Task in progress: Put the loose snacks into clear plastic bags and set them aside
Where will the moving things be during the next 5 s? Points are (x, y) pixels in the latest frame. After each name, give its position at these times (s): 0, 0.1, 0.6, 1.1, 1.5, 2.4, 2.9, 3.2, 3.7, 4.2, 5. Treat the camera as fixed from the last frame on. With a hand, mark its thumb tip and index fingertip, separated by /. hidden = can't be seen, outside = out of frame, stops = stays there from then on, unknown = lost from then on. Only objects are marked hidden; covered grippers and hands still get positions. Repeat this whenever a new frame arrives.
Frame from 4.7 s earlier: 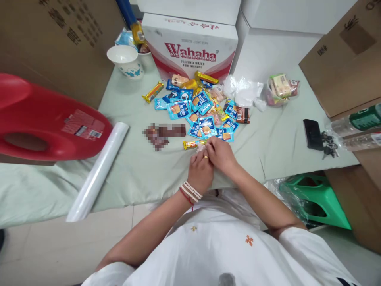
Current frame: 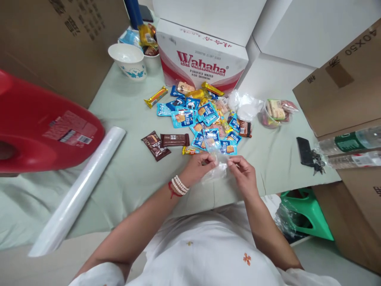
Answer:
clear plastic sheet: (217, 163) (220, 157) (216, 167) (227, 171) (228, 174) (229, 175) (221, 169) (220, 179) (214, 176) (209, 185) (216, 183)
left hand: (219, 160)/(212, 162) (212, 153)/(206, 157) (206, 147)/(202, 157) (226, 172)/(218, 167) (223, 172)/(219, 175) (229, 174)/(222, 177) (200, 164)/(193, 167) (202, 178)/(193, 175) (206, 186)/(198, 164) (175, 157)/(180, 167) (199, 190)/(197, 169)
right hand: (230, 162)/(229, 162) (236, 159)/(236, 159) (237, 158)/(234, 160) (238, 157)/(235, 156) (249, 160)/(237, 160) (236, 171)/(232, 175) (247, 169)/(244, 174) (235, 181)/(230, 167) (228, 158)/(223, 158) (237, 166)/(237, 165) (220, 184)/(213, 172)

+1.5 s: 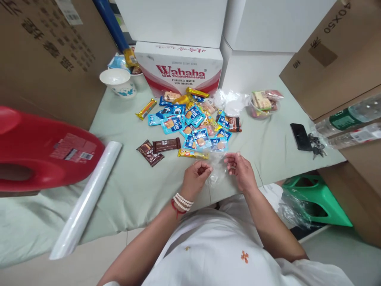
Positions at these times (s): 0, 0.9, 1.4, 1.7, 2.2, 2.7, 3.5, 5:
clear plastic sheet: (217, 168) (218, 169) (209, 165) (210, 175) (204, 172) (200, 182) (209, 179) (206, 180)
dark brown chocolate bar: (167, 145) (167, 145) (167, 145) (167, 145) (167, 145) (167, 145) (167, 145) (202, 171)
left hand: (213, 167)/(210, 171) (216, 168)/(213, 172) (186, 162)/(183, 166) (191, 175)/(184, 174) (198, 183)/(189, 163) (165, 160)/(173, 168) (195, 188)/(191, 168) (193, 193)/(182, 171)
right hand: (234, 152)/(226, 155) (222, 164)/(222, 169) (235, 161)/(234, 167) (224, 174)/(220, 162) (213, 154)/(212, 155) (226, 160)/(228, 159) (212, 179)/(204, 169) (209, 176)/(204, 169)

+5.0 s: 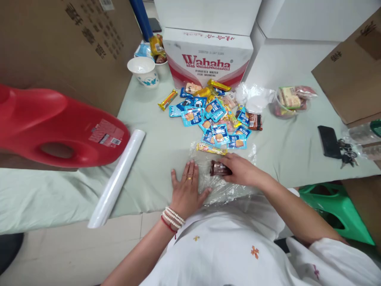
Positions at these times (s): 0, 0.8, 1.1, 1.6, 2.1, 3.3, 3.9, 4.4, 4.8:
clear plastic sheet: (223, 176) (220, 178) (222, 175) (224, 173) (224, 165) (223, 162) (228, 163) stops
dark brown chocolate bar: (221, 168) (224, 167) (224, 167) (224, 167) (224, 167) (222, 163) (218, 160) (224, 160) (225, 158)
left hand: (209, 187)/(200, 164) (186, 192)/(195, 181) (191, 164)/(191, 166) (201, 189)/(204, 187) (203, 168)/(201, 162) (204, 154)/(197, 147) (213, 158)/(214, 158) (220, 159)/(211, 144) (222, 165)/(223, 162)
right hand: (227, 173)/(221, 165) (240, 205)/(231, 198) (248, 177)/(244, 181) (245, 165)/(245, 170) (246, 159)/(248, 167) (218, 138)/(216, 140) (217, 172)/(210, 167) (231, 180)/(222, 176) (229, 177)/(222, 174)

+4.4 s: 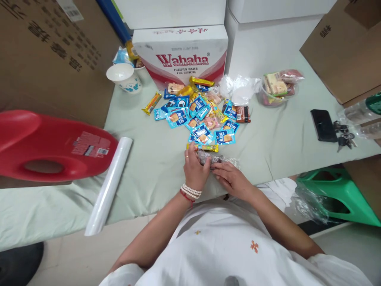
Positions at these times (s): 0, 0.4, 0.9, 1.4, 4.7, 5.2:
clear plastic sheet: (214, 160) (215, 158) (216, 162) (196, 154) (319, 47) (313, 41)
dark brown chocolate bar: (210, 157) (210, 156) (215, 160) hidden (319, 47) (313, 41)
clear plastic tub of snacks: (275, 90) (275, 90) (275, 90) (275, 90) (304, 64) (301, 58)
left hand: (208, 156)/(197, 143) (209, 162)/(212, 159) stops
right hand: (218, 177)/(209, 174) (217, 175)/(209, 172) (230, 166)/(231, 163) (204, 148)/(203, 153) (306, 74)/(308, 65) (292, 70)/(294, 64)

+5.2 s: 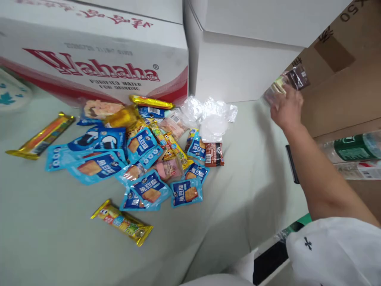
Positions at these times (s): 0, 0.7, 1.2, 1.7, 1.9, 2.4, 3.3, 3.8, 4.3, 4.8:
clear plastic sheet: (190, 111) (191, 113) (157, 218) (159, 232) (154, 239) (175, 249) (149, 261) (128, 266) (138, 285) (152, 274)
right hand: (271, 102)/(272, 94) (192, 108)/(191, 111) (141, 250)/(156, 231) (153, 252)/(164, 231) (154, 255)/(166, 243) (180, 241)/(185, 230) (150, 253)/(150, 252) (147, 268)/(140, 258) outside (193, 272)/(181, 271)

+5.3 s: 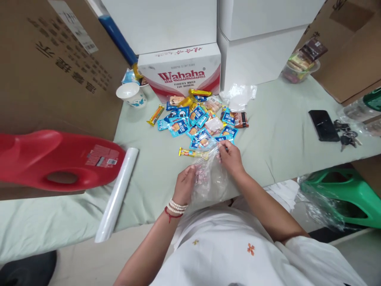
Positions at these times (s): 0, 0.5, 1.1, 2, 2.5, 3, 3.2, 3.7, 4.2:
clear plastic sheet: (211, 175) (210, 179) (199, 182) (204, 177) (204, 177) (204, 177) (204, 177) (204, 177) (207, 182)
pale orange snack in clear wrapper: (213, 104) (213, 104) (213, 104) (213, 104) (213, 104) (216, 102) (210, 112) (206, 176) (210, 175)
pink snack in clear wrapper: (214, 125) (214, 125) (214, 125) (214, 125) (217, 128) (223, 125) stops
left hand: (197, 165)/(202, 171) (206, 165)/(199, 162) (164, 171)/(163, 173) (191, 180)/(195, 172) (188, 175)/(191, 162) (194, 175)/(192, 161) (194, 175)/(193, 161) (192, 178)/(185, 160) (177, 207)/(192, 188)
right hand: (218, 144)/(216, 148) (214, 148)/(213, 152) (228, 144)/(230, 149) (232, 124)/(233, 124) (218, 124)/(218, 123) (217, 102)/(221, 96) (215, 117)/(215, 111) (212, 178)/(205, 170) (235, 200)/(224, 192)

